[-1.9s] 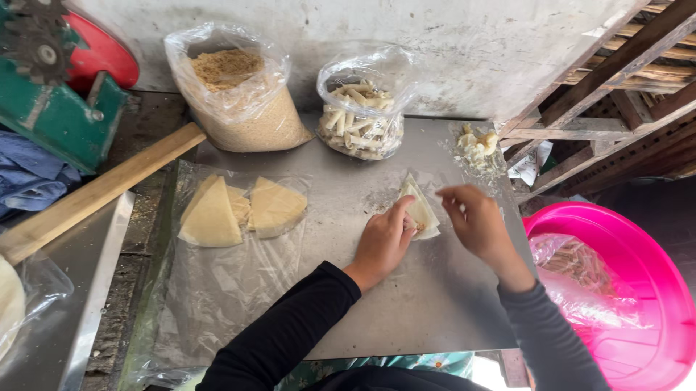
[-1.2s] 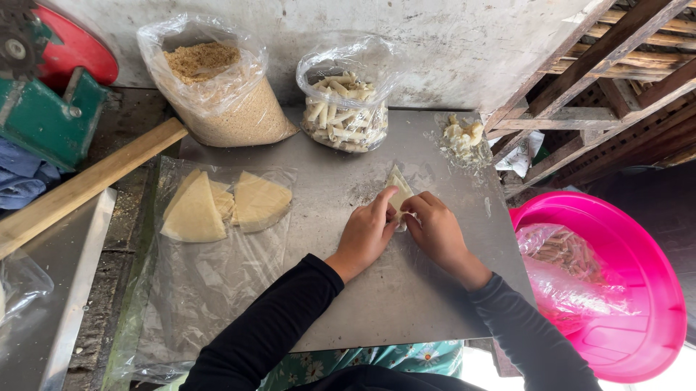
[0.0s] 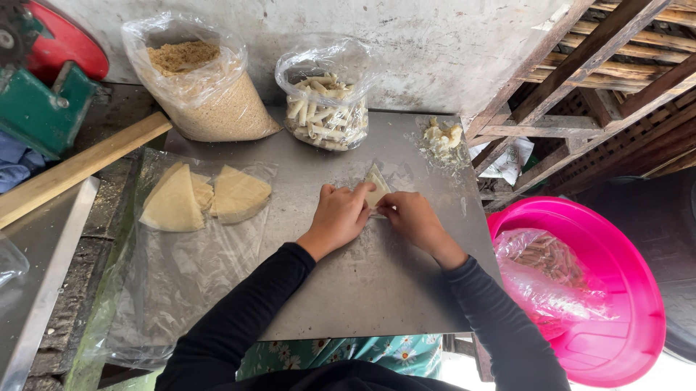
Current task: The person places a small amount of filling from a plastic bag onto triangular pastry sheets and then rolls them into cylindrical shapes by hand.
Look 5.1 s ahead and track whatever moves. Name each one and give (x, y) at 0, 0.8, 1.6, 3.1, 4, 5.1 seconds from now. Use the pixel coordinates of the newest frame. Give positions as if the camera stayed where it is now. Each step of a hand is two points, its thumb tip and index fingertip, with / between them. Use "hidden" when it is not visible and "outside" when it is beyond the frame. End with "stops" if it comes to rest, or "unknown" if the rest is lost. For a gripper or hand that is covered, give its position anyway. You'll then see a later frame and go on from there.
triangular pastry sheet: (376, 188) (375, 186) (377, 187) (376, 187) (376, 190) (376, 65)
left hand: (371, 210)/(374, 188) (375, 206)/(380, 189) (375, 208)/(382, 184) (371, 198)/(372, 183) (373, 203)/(374, 192) (368, 70)/(369, 40)
right hand: (383, 210)/(380, 206) (382, 213)/(384, 208) (384, 214)/(387, 207) (382, 204)/(385, 200) (385, 203)/(384, 198) (411, 169)/(416, 163)

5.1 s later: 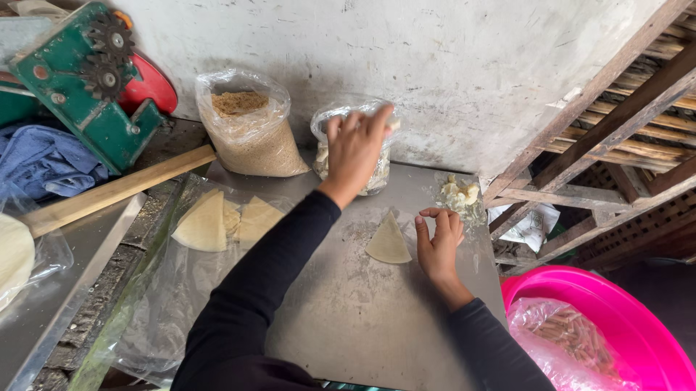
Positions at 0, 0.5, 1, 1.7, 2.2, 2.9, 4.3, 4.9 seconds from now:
small clear plastic spoon: hidden hidden (250, 107) (248, 93) (245, 96) (260, 100) (326, 114) (417, 236)
left hand: (385, 129)/(386, 106) (377, 250)/(368, 223) (370, 248)/(365, 227) (369, 246)/(364, 223) (371, 250)/(367, 228) (370, 249)/(368, 227) (369, 247)/(367, 226) (364, 248)/(362, 223)
right hand: (419, 219)/(424, 215) (395, 198)/(398, 192) (264, 111)/(261, 99) (267, 85)/(257, 80) (254, 91)/(255, 88) (269, 93)/(270, 88) (353, 119)/(355, 114) (442, 244)/(440, 238)

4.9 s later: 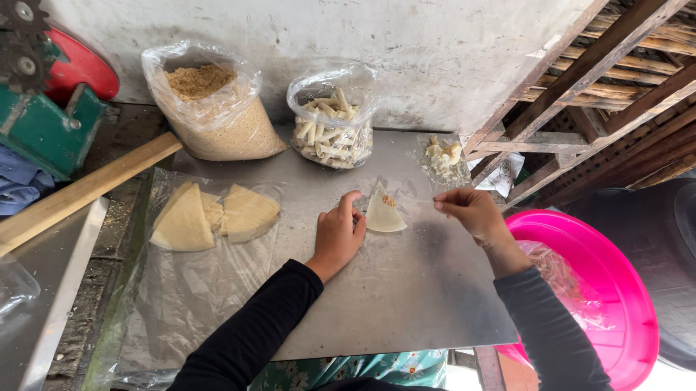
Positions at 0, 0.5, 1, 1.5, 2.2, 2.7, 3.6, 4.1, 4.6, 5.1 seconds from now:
triangular pastry sheet: (383, 212) (383, 212) (383, 212) (383, 212) (388, 211) (382, 206) stops
small clear plastic spoon: (412, 201) (400, 215) (413, 223) (364, 114) hidden hidden hidden hidden hidden hidden
left hand: (363, 220)/(359, 195) (364, 220)/(358, 196) (368, 220)/(360, 196) (375, 221)/(371, 194) (376, 218)/(372, 190) (377, 217)/(373, 188) (375, 211)/(376, 191) (379, 214)/(375, 189) (375, 212)/(374, 196) (377, 209)/(381, 197)
right hand: (437, 206)/(435, 201) (425, 217)/(423, 212) (443, 227)/(439, 223) (385, 121)/(394, 118) (406, 191)/(409, 181) (392, 217)/(395, 212) (386, 223)/(383, 214) (382, 212)/(387, 207) (386, 213)/(389, 210) (389, 213)/(388, 208)

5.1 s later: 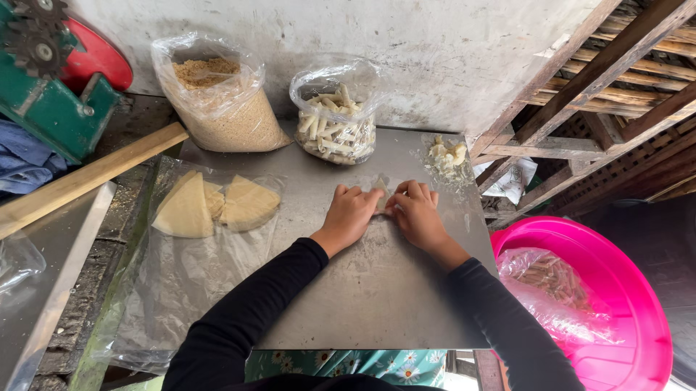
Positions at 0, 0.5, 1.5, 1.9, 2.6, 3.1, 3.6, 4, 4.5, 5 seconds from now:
triangular pastry sheet: (381, 200) (379, 203) (378, 190) (381, 185) (381, 179) (377, 169) (375, 173) (376, 172) (370, 145) hidden
left hand: (377, 207)/(381, 196) (376, 209)/(382, 190) (373, 187)/(374, 174) (373, 183)/(369, 164) (372, 174)/(376, 162) (367, 172)/(355, 159) (367, 175)/(351, 161) (366, 176)/(369, 176) (361, 149)/(361, 143) (339, 137)/(324, 99)
right hand: (389, 212)/(389, 207) (391, 212)/(387, 206) (387, 193)/(388, 189) (388, 185)/(389, 176) (389, 181)/(390, 172) (389, 177)/(382, 168) (392, 172)/(381, 165) (391, 177)/(378, 165) (403, 178)/(388, 172) (398, 188)/(383, 178)

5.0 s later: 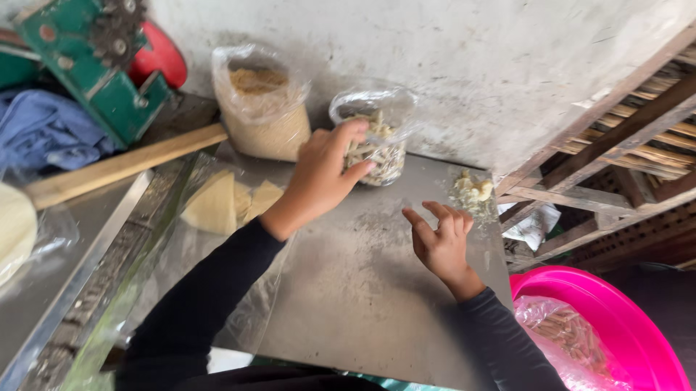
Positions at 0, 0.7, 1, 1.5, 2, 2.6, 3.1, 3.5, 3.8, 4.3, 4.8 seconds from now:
stack of triangular pastry sheets: (212, 204) (212, 204) (212, 204) (212, 204) (212, 204) (212, 204) (212, 201) (217, 196) stops
flat clear plastic bag: (212, 252) (212, 252) (211, 270) (210, 269) (213, 268) (227, 255) (222, 243) (213, 230) stops
left hand: (370, 164)/(362, 127) (171, 364)/(101, 341) (158, 359)/(110, 354) (196, 352)/(163, 335) (181, 346)/(185, 313) (219, 273)/(221, 257) (239, 237)/(222, 232) (238, 217)/(200, 192) (232, 212)/(198, 186) (230, 210)/(201, 183) (228, 206)/(206, 181)
right hand: (418, 220)/(406, 209) (280, 307)/(271, 291) (252, 355)/(235, 340) (250, 360)/(240, 345) (256, 370)/(234, 372) (264, 339)/(254, 345) (262, 344)/(253, 350) (261, 345)/(250, 352) (260, 344)/(250, 349) (263, 340)/(248, 344) (265, 336)/(247, 337)

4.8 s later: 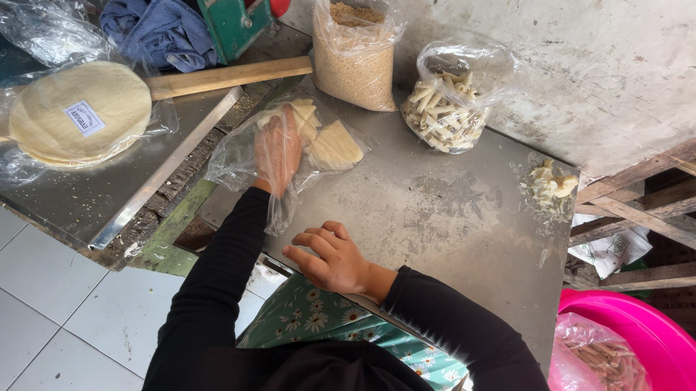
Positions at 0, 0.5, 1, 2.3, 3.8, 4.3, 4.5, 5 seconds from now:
stack of triangular pastry sheets: (294, 121) (290, 123) (277, 159) (268, 195) (295, 187) (297, 186) (296, 186) (280, 185)
flat clear plastic bag: (281, 159) (275, 153) (267, 158) (267, 186) (266, 187) (268, 185) (266, 183) (264, 176)
triangular pastry sheet: hidden hidden hidden hidden hidden hidden (302, 178) (362, 196)
left hand: (298, 138)/(285, 108) (286, 129)/(280, 100) (271, 152)/(268, 132) (252, 199)/(237, 169) (298, 185)/(302, 157) (299, 186)/(303, 154) (296, 181)/(302, 154) (363, 178)/(372, 139)
right hand: (301, 257)/(285, 248) (300, 258)/(282, 247) (299, 260)/(281, 248) (300, 246)/(291, 234) (303, 249)/(291, 240) (305, 249)/(293, 239) (302, 251)/(295, 237) (385, 185)/(395, 146)

